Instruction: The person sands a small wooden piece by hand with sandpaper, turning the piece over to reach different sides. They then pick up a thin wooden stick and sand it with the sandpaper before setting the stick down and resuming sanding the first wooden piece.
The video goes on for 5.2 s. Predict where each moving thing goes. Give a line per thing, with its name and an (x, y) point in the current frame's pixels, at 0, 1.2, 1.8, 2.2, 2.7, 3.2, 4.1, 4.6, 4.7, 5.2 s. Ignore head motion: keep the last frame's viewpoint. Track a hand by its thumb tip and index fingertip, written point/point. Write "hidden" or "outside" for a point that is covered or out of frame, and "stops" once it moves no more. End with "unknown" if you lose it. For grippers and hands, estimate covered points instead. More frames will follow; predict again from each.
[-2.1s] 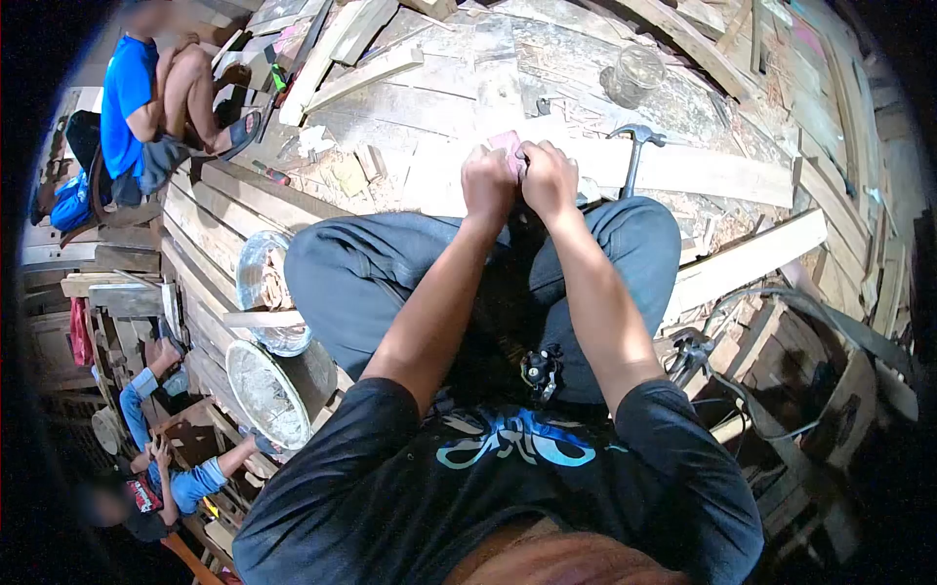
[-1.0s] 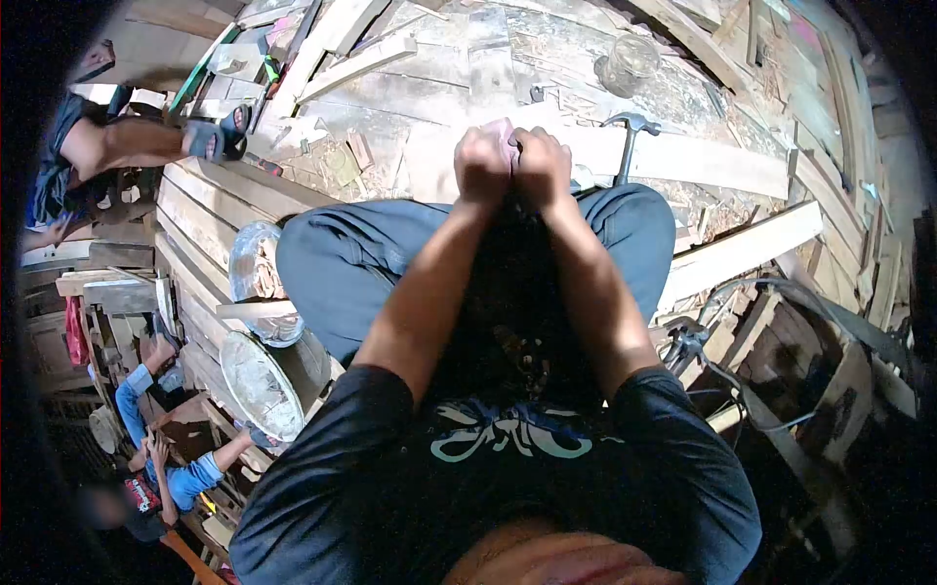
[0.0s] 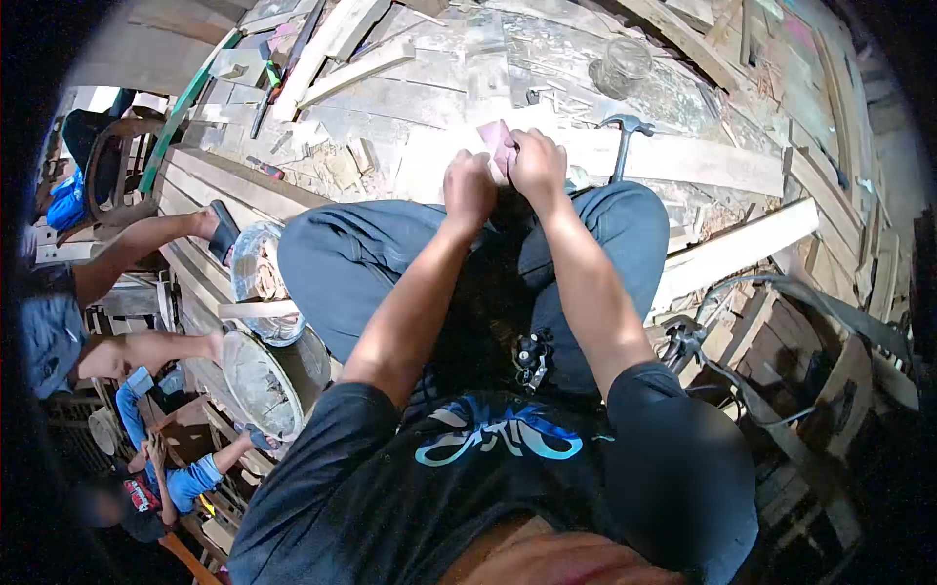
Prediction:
thin wooden stick: (485, 158) (403, 105) (468, 146) (495, 135) (482, 139) (474, 130) hidden hidden hidden (452, 147)
left hand: (485, 163)/(486, 158) (401, 121)/(412, 109) (468, 159)/(470, 144) (308, 101)/(314, 95) (447, 143)/(433, 95) (461, 137)/(457, 115) (451, 165)/(454, 148) (437, 164)/(433, 149) (436, 164)/(433, 146) (446, 165)/(438, 134)
right hand: (513, 150)/(512, 142) (568, 125)/(636, 65) (494, 147)/(490, 144) (517, 134)/(514, 128) (493, 143)/(492, 133) (479, 143)/(483, 140) (466, 39)/(482, 18) (374, 30)/outside (395, 31)/outside (459, 134)/(455, 117)

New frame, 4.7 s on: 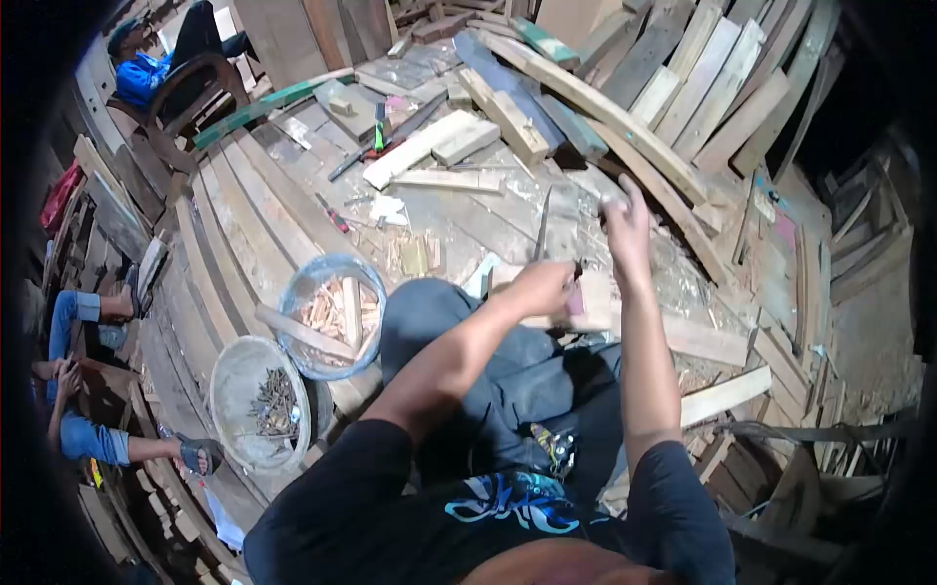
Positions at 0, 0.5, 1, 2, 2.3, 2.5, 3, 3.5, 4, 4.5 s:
left hand: (571, 287)/(569, 275) (575, 290)/(575, 268) (575, 279)/(581, 273) (565, 291)/(561, 289) (561, 293)/(558, 292) (564, 296)/(558, 290) (564, 259)/(559, 259) (563, 304)/(557, 297) (568, 310)/(566, 304) (570, 284)/(577, 275)
right hand: (609, 199)/(621, 178) (583, 274)/(581, 262) (586, 281)/(589, 268) (586, 291)/(587, 283) (585, 291)/(585, 284) (579, 294)/(580, 287) (583, 288)/(581, 279) (580, 296)/(581, 284) (606, 290)/(607, 278) (596, 295)/(597, 287)

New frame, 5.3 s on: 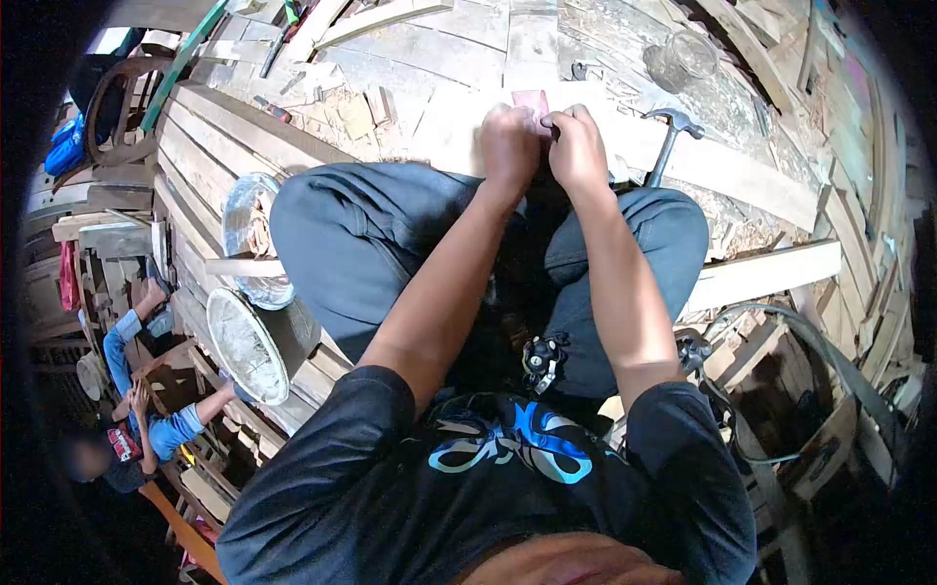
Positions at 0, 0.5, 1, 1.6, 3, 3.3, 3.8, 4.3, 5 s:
thin wooden stick: hidden hidden hidden hidden hidden hidden hidden (525, 123) (498, 123)
left hand: (531, 122)/(528, 115) (534, 114)/(532, 110) (535, 112)/(532, 107) (526, 130)/(521, 127) (520, 125)/(520, 127) (523, 121)/(523, 124) (526, 126)/(524, 128) (517, 123)/(512, 115) (471, 126)/(478, 118)
right hand: (563, 134)/(550, 122) (560, 135)/(548, 122) (549, 132)/(550, 122) (547, 136)/(547, 120) (547, 136)/(545, 121) (548, 138)/(546, 123) (550, 138)/(549, 123) (516, 154)/(516, 128) (515, 130)/(516, 123)

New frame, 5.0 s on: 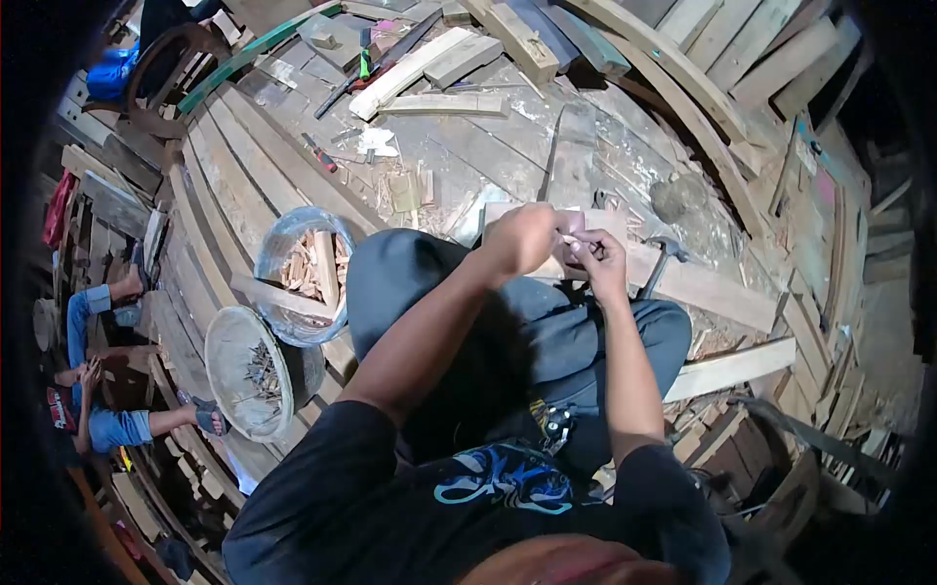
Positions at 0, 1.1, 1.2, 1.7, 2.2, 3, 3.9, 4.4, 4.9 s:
left hand: (554, 235)/(557, 230) (562, 237)/(561, 230) (561, 239)/(562, 230) (559, 250)/(554, 243) (559, 251)/(551, 247) (557, 250)/(551, 248) (548, 221)/(541, 202) (567, 242)/(570, 224) (561, 249)/(560, 239)
right hand: (573, 244)/(574, 239) (565, 254)/(568, 250) (565, 256)/(567, 251) (578, 246)/(579, 242) (585, 244)/(584, 239) (588, 245)/(585, 238) (592, 244)/(590, 239) (594, 245)/(592, 242) (575, 249)/(576, 241)

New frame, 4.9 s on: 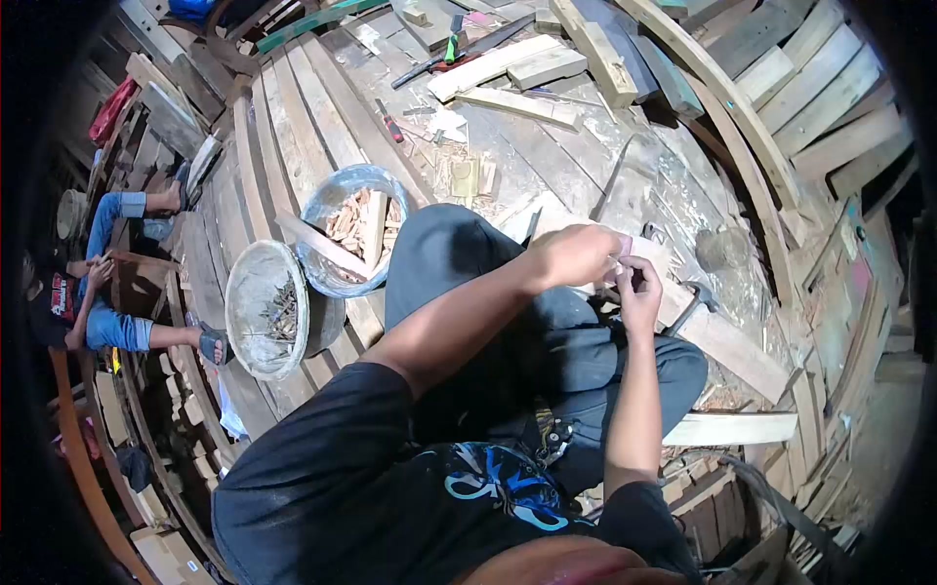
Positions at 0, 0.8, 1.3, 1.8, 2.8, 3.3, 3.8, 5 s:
thin wooden stick: (616, 263) (618, 265) (627, 259) (628, 257) (615, 264) (618, 262) (639, 254) (618, 268)
left hand: (607, 264)/(608, 255) (600, 260)/(606, 251) (572, 140)/(536, 110) (623, 261)/(626, 224) (601, 258)/(600, 254) (608, 251)/(607, 246) (626, 249)/(627, 239) (590, 283)/(587, 264)
right hand: (619, 268)/(621, 261) (620, 269)/(621, 262) (631, 268)/(632, 259) (634, 266)/(629, 256) (614, 272)/(619, 263) (617, 272)/(620, 263) (638, 265)/(636, 256) (624, 274)/(622, 264)

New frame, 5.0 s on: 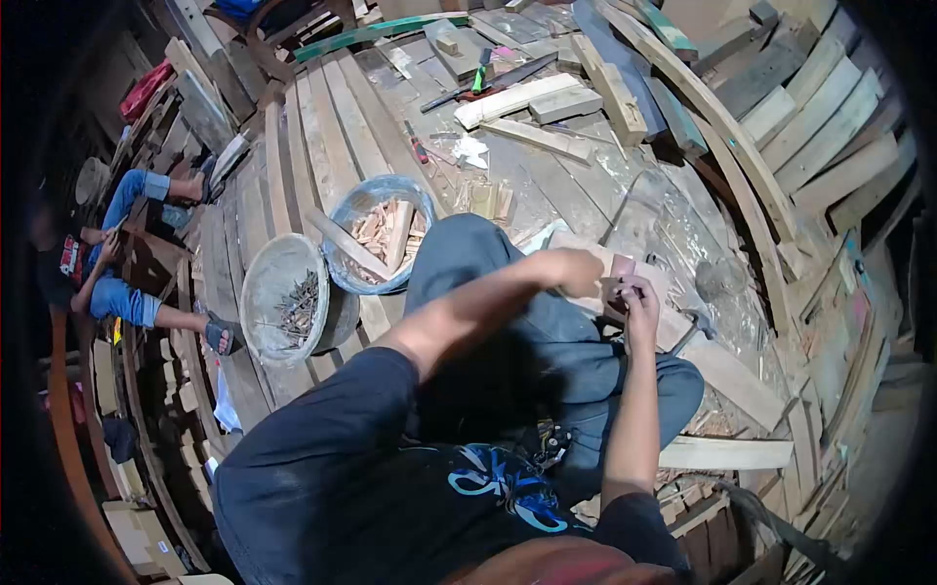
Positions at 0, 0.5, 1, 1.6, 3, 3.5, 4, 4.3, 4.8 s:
pink sandpaper block: (621, 273) (621, 273) (621, 273) (622, 275) (651, 286) (631, 213) (616, 195) (617, 187) (768, 267)
thin wooden stick: (621, 284) (609, 284) (618, 281) (613, 272) (491, 131) (527, 130) (565, 130) (562, 143) (546, 140)
left hand: (595, 295)/(593, 280) (593, 291)/(587, 288) (594, 280)/(597, 279) (612, 276)/(607, 266) (486, 136)/(501, 141) (535, 118)/(547, 120) (558, 131)/(573, 133) (556, 146)/(570, 150) (539, 142)/(553, 146)
right hand: (626, 289)/(624, 280) (620, 282)/(618, 280) (627, 281)/(625, 278) (620, 294)/(634, 288) (645, 287)/(647, 279) (626, 214)/(621, 199) (609, 193)/(607, 183) (606, 189)/(605, 183) (759, 308)/(824, 225)

